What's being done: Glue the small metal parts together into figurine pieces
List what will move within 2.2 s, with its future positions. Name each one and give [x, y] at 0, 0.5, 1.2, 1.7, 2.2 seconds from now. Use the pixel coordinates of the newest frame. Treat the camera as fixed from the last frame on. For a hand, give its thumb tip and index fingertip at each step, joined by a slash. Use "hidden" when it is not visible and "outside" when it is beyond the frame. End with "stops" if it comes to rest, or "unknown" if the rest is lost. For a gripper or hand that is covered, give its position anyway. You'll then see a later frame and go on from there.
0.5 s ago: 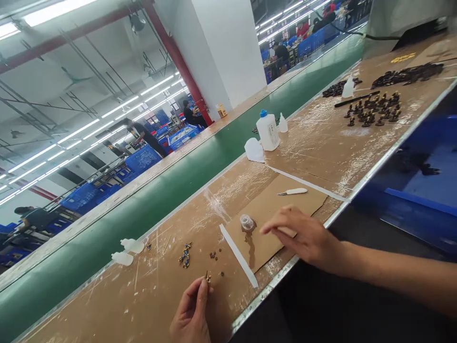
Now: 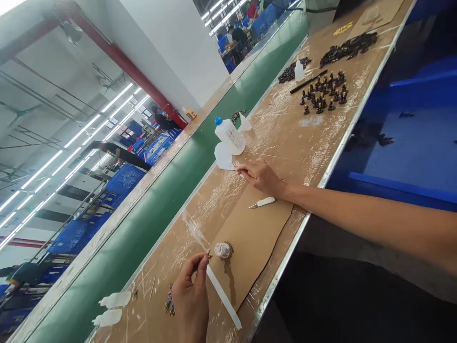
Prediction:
small metal figurine part: [209, 254] [211, 248] [217, 245] [218, 245] hidden
left hand: [207, 257]/[207, 257] [205, 247]/[207, 249] [215, 245]/[213, 246] [218, 244]/[216, 245] unknown

